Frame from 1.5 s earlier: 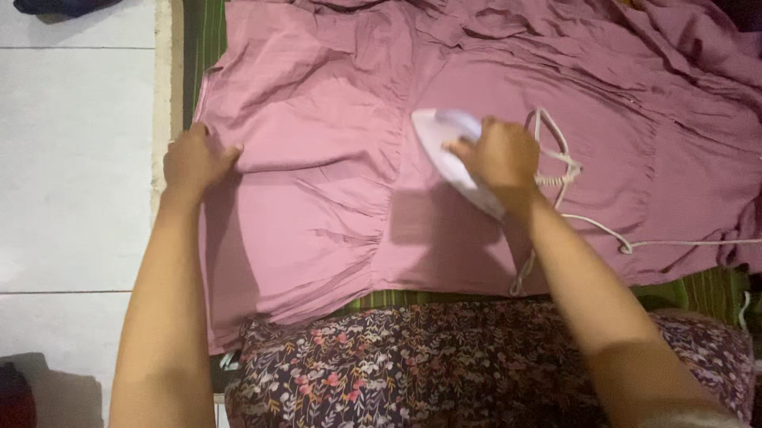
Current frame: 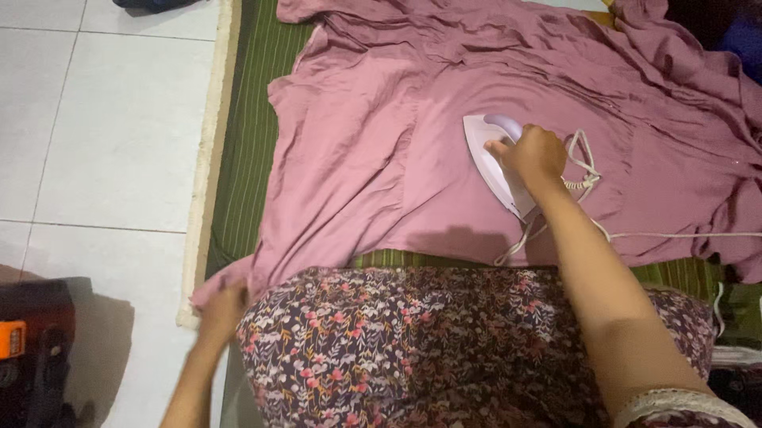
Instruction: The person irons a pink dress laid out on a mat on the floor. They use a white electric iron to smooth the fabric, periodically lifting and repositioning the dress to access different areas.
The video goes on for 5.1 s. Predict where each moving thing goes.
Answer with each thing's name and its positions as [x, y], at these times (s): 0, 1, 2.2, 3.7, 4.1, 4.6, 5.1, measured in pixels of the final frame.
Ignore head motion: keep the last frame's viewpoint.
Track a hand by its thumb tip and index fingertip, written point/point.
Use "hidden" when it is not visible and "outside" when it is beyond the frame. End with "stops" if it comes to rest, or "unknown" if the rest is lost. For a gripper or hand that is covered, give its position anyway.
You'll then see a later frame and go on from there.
white and lilac electric iron: [500, 160] [403, 91] [340, 57] [283, 132] [260, 98] [240, 94] [228, 94]
pink dress: [488, 137] [467, 124] [452, 107] [400, 122] [383, 117] [373, 109] [367, 106]
left hand: [263, 279]/[246, 275] [233, 40]/[225, 60] [228, 52]/[224, 62] [209, 135]/[202, 131] [209, 140]/[195, 131] [206, 139]/[187, 130] [198, 142]/[178, 131]
right hand: [485, 149]/[520, 145] [388, 90]/[418, 74] [326, 55]/[353, 37] [272, 134]/[292, 111] [243, 94]/[266, 74] [221, 82]/[229, 61] [205, 89]/[223, 64]

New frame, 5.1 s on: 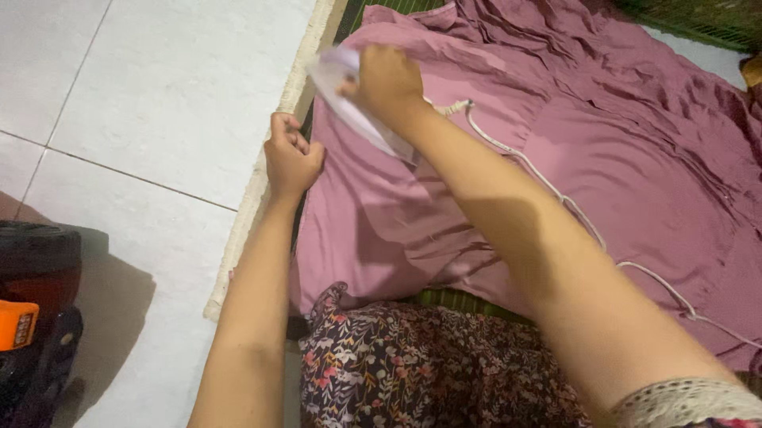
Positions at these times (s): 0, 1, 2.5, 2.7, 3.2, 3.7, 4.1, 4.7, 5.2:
white and lilac electric iron: [360, 101] [351, 106] [423, 103] [448, 163] [497, 172] [572, 217] [708, 237] [645, 271] [612, 265]
pink dress: [542, 172] [542, 174] [542, 174] [542, 174] [542, 174] [658, 207] [552, 169] stops
left hand: [310, 143]/[295, 127] [262, 128]/[262, 120] [327, 141]/[312, 134] [328, 138]/[313, 128] [326, 133]/[312, 128] [318, 126]/[306, 110] [528, 176]/[537, 151] [506, 159]/[499, 150] [493, 134]/[485, 130]
right hand: [340, 90]/[365, 67] [332, 94]/[340, 71] [403, 92]/[441, 71] [435, 166]/[469, 143] [483, 169]/[517, 154] [559, 197]/[590, 195] [690, 206]/[719, 221] [628, 263]/[651, 256] [589, 258]/[610, 252]

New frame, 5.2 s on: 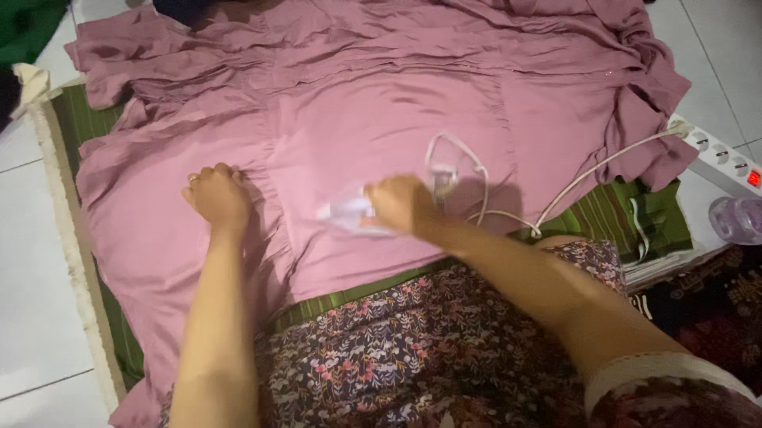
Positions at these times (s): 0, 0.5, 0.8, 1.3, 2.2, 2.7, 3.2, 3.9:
white and lilac electric iron: [371, 210] [423, 150] [425, 167] [688, 61] outside outside outside outside
left hand: [236, 172]/[227, 173] [255, 182]/[250, 177] [342, 200]/[337, 199] [485, 223]/[466, 213] [639, 228]/[642, 226] [670, 225]/[680, 215] [655, 231]/[678, 214] [704, 192]/[708, 157]
right hand: [364, 213]/[379, 195] [412, 153]/[430, 136] [414, 162]/[437, 151] [708, 50]/[730, 58] outside outside outside [715, 160]/[744, 147]

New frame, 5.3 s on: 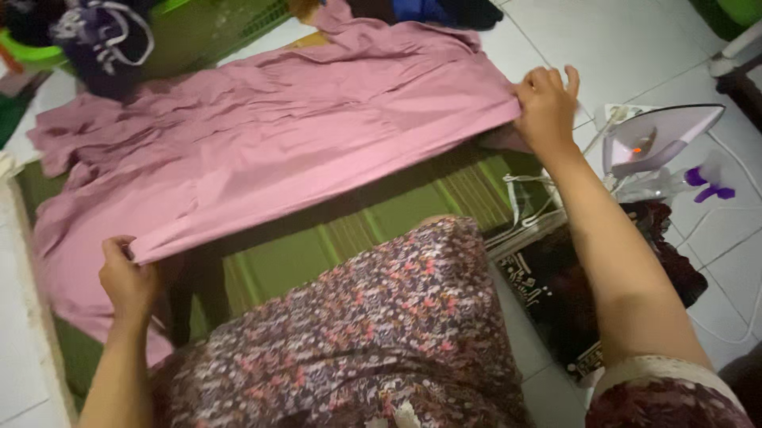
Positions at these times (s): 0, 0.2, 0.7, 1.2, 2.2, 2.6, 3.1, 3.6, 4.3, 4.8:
pink dress: [292, 143] [288, 161] [267, 165] [248, 148] [291, 215] [301, 203] [295, 211] [290, 203] [275, 211] [288, 209]
left hand: [151, 258]/[139, 246] [135, 301]/[134, 286] [13, 374]/outside outside [131, 325]/[123, 309] [152, 172]/[142, 143] [140, 167]/[131, 157] [106, 141]/[97, 143] [81, 143]/[73, 140] [100, 135]/[90, 136]
right hand: [521, 106]/[513, 97] [532, 130]/[527, 123] [516, 102]/[508, 98] [608, 68]/[602, 54] [470, 148]/[474, 140] [369, 76]/[366, 72] [385, 73]/[390, 65] [371, 83]/[387, 81] [365, 74]/[372, 71] [129, 148]/[123, 130]

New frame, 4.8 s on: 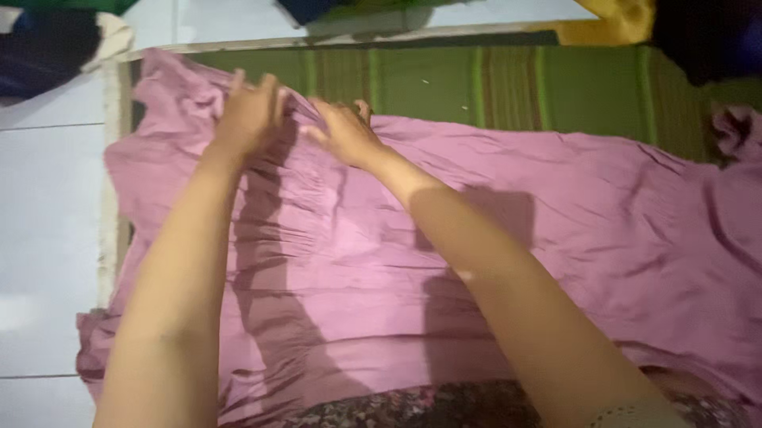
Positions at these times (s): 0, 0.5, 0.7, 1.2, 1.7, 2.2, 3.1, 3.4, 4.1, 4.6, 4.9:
pink dress: [435, 250] [404, 248] [413, 248] [405, 247] [393, 250] [396, 245] [396, 247] [406, 241] [397, 238] [403, 218] [408, 226]
left hand: [287, 97]/[275, 93] [100, 170]/[102, 164] [53, 110]/[20, 94] [104, 218]/[81, 216] [142, 143]/[105, 116] [107, 91]/[101, 104] [193, 124]/[178, 98] [180, 189]/[172, 175] [108, 235]/[102, 236] [112, 334]/[88, 326] [75, 301]/[60, 311]
right hand: [313, 126]/[313, 101] [303, 98]/[310, 103] [308, 95]/[321, 97] [247, 103]/[254, 65] [206, 116]/[204, 117] [262, 137]/[251, 116] [209, 73]/[196, 66] [214, 19]/[197, 7] [209, 63]/outside [130, 277]/[117, 265] [109, 241]/[112, 237]

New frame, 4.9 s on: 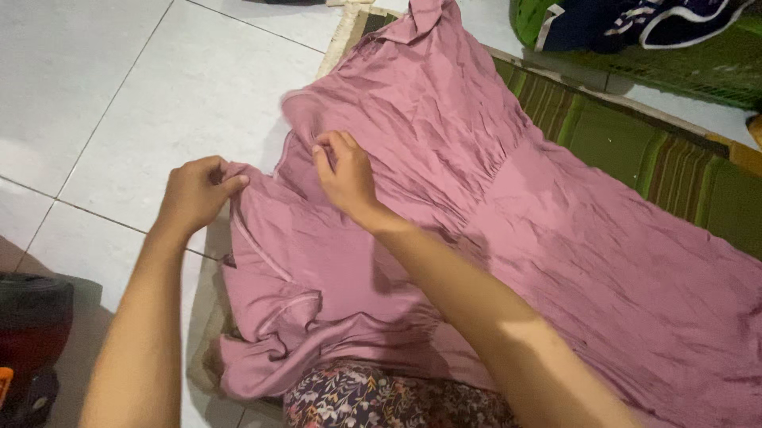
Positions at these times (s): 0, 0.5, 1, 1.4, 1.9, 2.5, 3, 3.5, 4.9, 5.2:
pink dress: [512, 256] [516, 268] [534, 252] [534, 252] [534, 252] [591, 248] outside stops
left hand: [245, 187]/[226, 189] [255, 182]/[245, 177] [395, 211]/[400, 193] [517, 280]/[530, 266] [538, 207]/[538, 198] [563, 100]/[547, 91] [695, 268]/[715, 237] [640, 181]/[629, 147] outside [687, 245]/[687, 216]
right hand: [316, 153]/[316, 149] [312, 247]/[295, 227] [572, 332]/[562, 308] [674, 367]/[661, 343] outside outside outside outside unknown

